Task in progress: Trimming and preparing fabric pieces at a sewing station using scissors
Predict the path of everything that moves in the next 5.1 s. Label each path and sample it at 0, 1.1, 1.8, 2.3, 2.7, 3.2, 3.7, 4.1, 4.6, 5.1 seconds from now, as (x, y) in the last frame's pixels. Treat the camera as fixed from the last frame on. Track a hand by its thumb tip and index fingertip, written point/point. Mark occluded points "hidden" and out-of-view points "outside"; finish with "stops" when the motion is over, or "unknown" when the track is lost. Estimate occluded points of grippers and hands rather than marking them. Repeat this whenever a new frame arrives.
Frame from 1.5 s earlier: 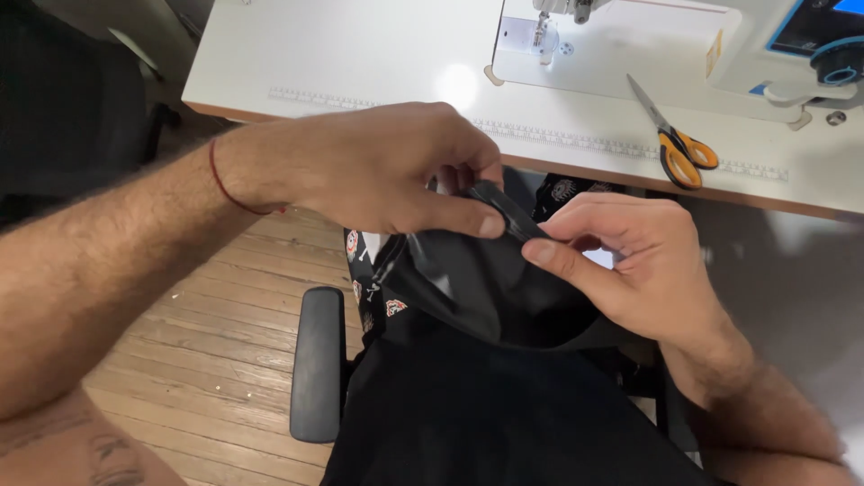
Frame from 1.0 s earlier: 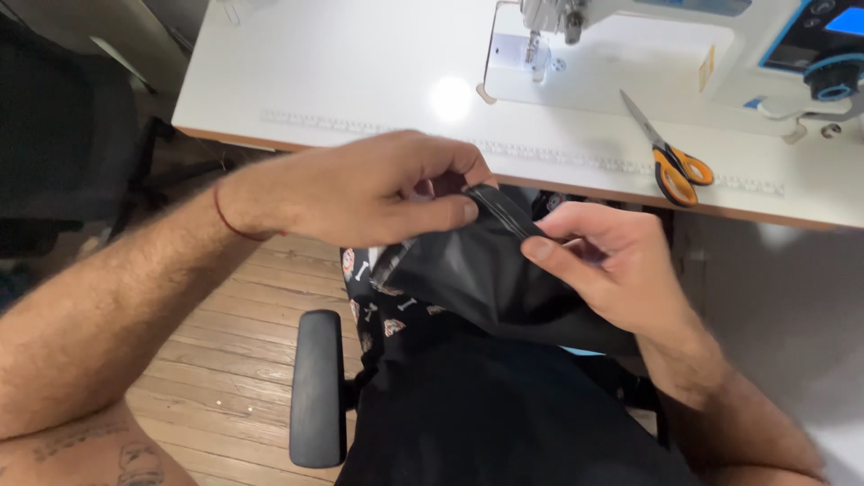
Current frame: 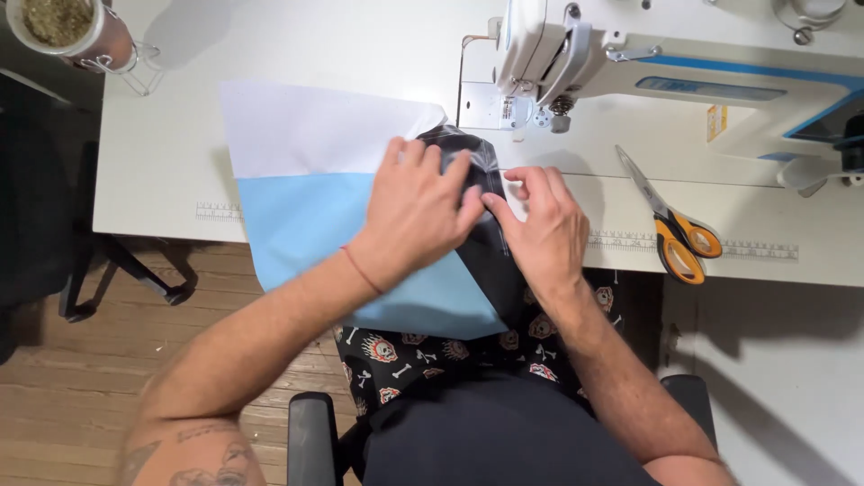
blue, white and black fabric piece: (365, 216) (376, 169) (389, 158) (381, 148) (381, 141) (383, 141) stops
left hand: (462, 186)/(467, 156) (483, 188)/(488, 137) (493, 147)/(501, 98) (499, 121)/(496, 81) (500, 120)/(492, 90) (500, 121)/(491, 91) (499, 125)/(494, 81) (518, 137)/(503, 62) (520, 138)/(507, 66) (522, 135)/(508, 58)
right hand: (487, 197)/(507, 179) (491, 195)/(494, 168) (493, 159)/(509, 129) (495, 155)/(509, 118) (496, 157)/(511, 119) (497, 156)/(509, 118) (497, 160)/(509, 120) (715, 174)/(741, 155) (775, 197)/(791, 162) (777, 193)/(793, 162)

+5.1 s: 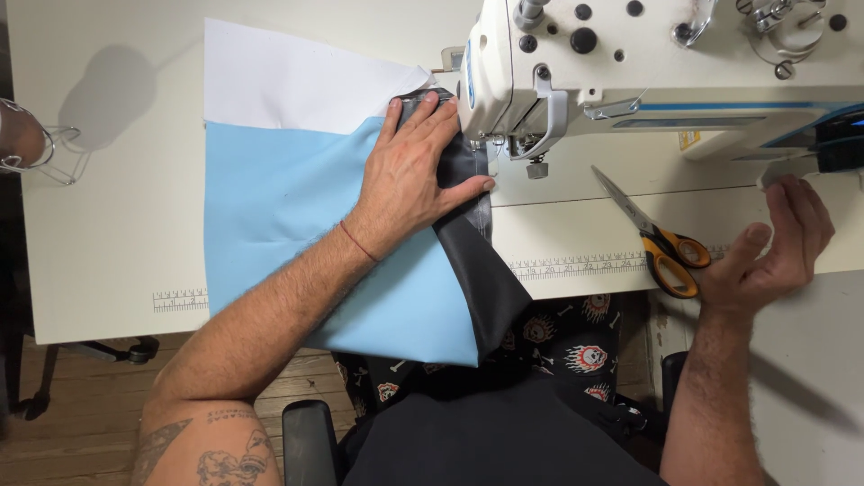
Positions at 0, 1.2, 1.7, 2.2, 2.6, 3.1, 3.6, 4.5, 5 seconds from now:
left hand: (492, 183)/(465, 105) (492, 176)/(470, 104) (494, 189)/(455, 117) (497, 200)/(447, 120) (500, 208)/(448, 130) (499, 206)/(449, 122) (497, 176)/(445, 91) (498, 179)/(442, 75) (493, 195)/(433, 73)
right hand: (761, 224)/(770, 186) (757, 210)/(742, 187) (757, 207)/(741, 186) (758, 207)/(742, 186) (756, 210)/(741, 186) (758, 216)/(777, 189) (755, 211)/(778, 186) (761, 215)/(793, 198) (667, 278)/(679, 252)

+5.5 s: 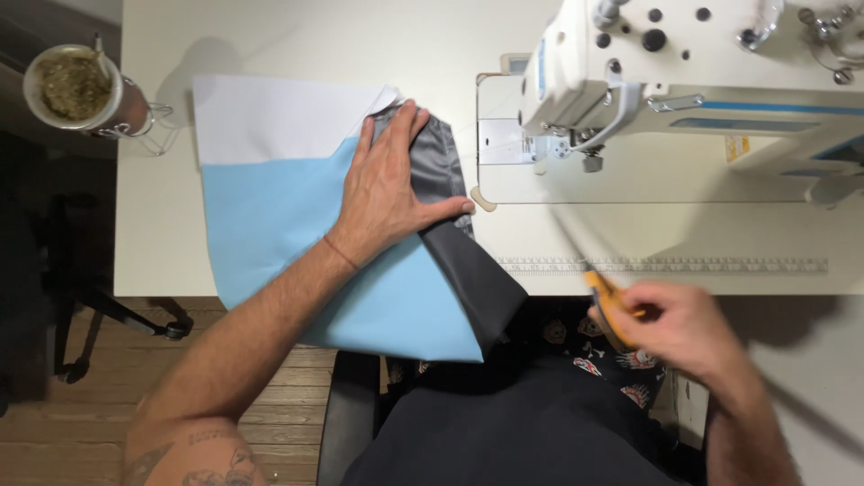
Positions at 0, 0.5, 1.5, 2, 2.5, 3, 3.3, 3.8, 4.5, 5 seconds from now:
blue, white and black fabric piece: (346, 223) (304, 243) (322, 269) (367, 248) (375, 241) (370, 257) (371, 263) (370, 255) (365, 250) (375, 246)
orange and black scissors: (597, 283) (486, 243) (646, 248) stops
left hand: (478, 208)/(413, 101) (443, 233)/(375, 138) (418, 240)/(404, 197) (442, 222)/(434, 176) (451, 255)/(436, 191) (451, 218)/(437, 197) (454, 239)/(444, 207) (454, 244)/(452, 207) (460, 254)/(440, 187) (463, 272)/(438, 183)
right hand: (604, 311)/(616, 317) (478, 252)/(499, 302) (670, 255)/(664, 242) (503, 185)/(505, 202) (525, 182)/(538, 224) (432, 240)/(400, 234) (457, 200)/(435, 188) (456, 169)/(474, 170) (475, 199)/(476, 154) (464, 205)/(451, 160)

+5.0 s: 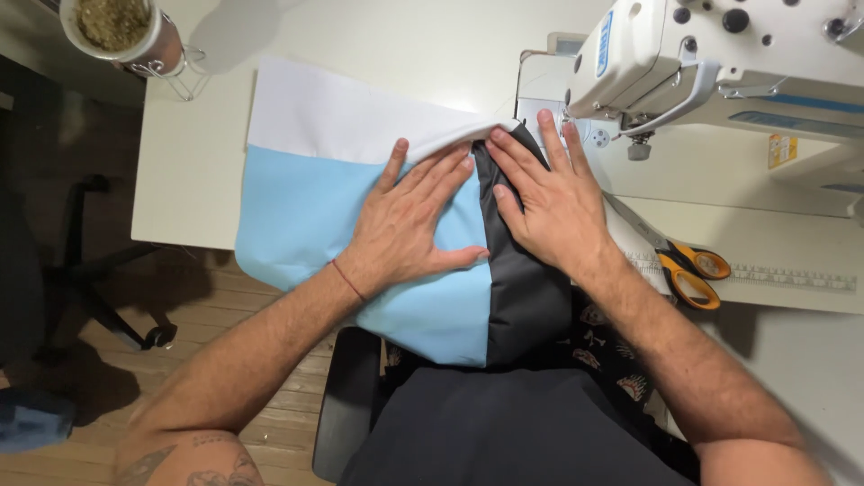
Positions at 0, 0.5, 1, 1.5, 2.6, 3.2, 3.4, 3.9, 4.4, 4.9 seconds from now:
blue, white and black fabric piece: (402, 219) (406, 222) (402, 217) (400, 226) (449, 271) (456, 264) (460, 254) (464, 226) (468, 208) (478, 194)
left hand: (489, 254)/(474, 160) (474, 196)/(474, 168) (480, 186)/(469, 156) (462, 168)/(455, 90) (527, 184)/(532, 165) (577, 210)/(548, 200) (586, 196)/(560, 169) (556, 231)/(578, 184) (567, 191)/(568, 155) (561, 163)/(562, 112)
right hand: (497, 186)/(489, 139) (498, 198)/(473, 163) (493, 211)/(491, 166) (489, 174)/(486, 163) (554, 219)/(538, 232) (604, 244)/(636, 213) (547, 268)/(555, 235) (539, 257)/(562, 202) (559, 217)/(580, 159) (565, 193)/(585, 134)

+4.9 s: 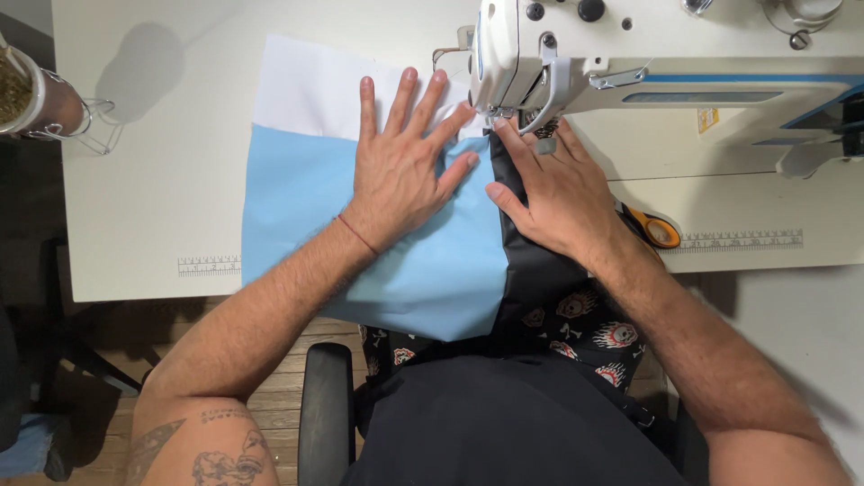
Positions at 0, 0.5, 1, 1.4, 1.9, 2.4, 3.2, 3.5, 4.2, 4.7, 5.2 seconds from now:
blue, white and black fabric piece: (402, 200) (403, 190) (402, 185) stops
left hand: (478, 157)/(472, 104) (463, 138)/(470, 89) (467, 143)/(480, 132) (466, 142)/(475, 121) (489, 141)/(471, 122) (482, 125)/(472, 112) (473, 117)/(468, 132) (456, 118)/(470, 130) (455, 107)/(466, 125) (463, 116)/(455, 128) (461, 121)/(453, 133)
right hand: (490, 186)/(500, 123) (507, 149)/(505, 113) (503, 136)/(525, 106) (508, 125)/(516, 113) (510, 120)/(528, 127) (509, 117)/(518, 104) (512, 117)/(527, 103) (517, 120)/(531, 95) (514, 108)/(521, 99) (513, 107)/(523, 74) (511, 109)/(526, 71)

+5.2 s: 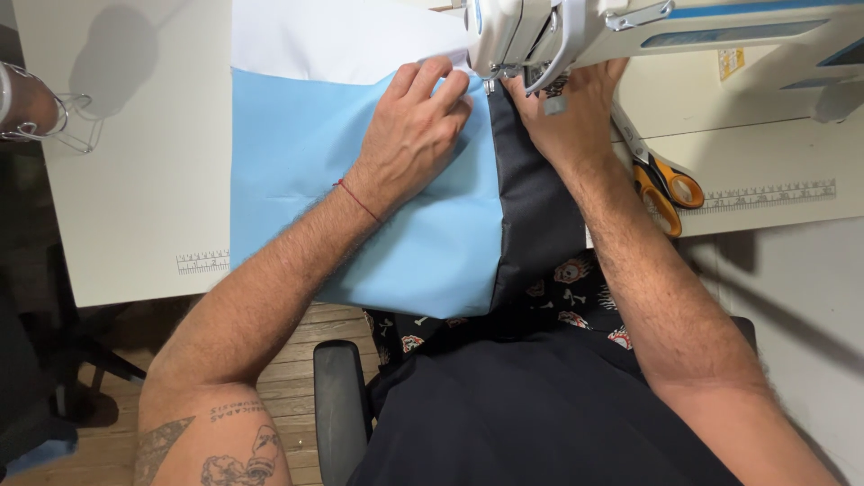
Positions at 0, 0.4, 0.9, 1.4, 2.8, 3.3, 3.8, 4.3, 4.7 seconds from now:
left hand: (459, 95)/(452, 109) (474, 120)/(467, 107) (501, 129)/(478, 93) (506, 139)/(473, 92) (505, 137)/(469, 83) (475, 165)/(483, 123) (478, 182)/(469, 125) (485, 190)/(467, 122) (485, 188)/(467, 117)
right hand: (512, 78)/(526, 34) (513, 75)/(528, 42) (636, 115)/(660, 96) (793, 146)/(828, 120) (765, 152)/(777, 155) (494, 186)/(503, 120) (493, 194)/(509, 121) (494, 194)/(510, 116) (494, 190)/(509, 112)

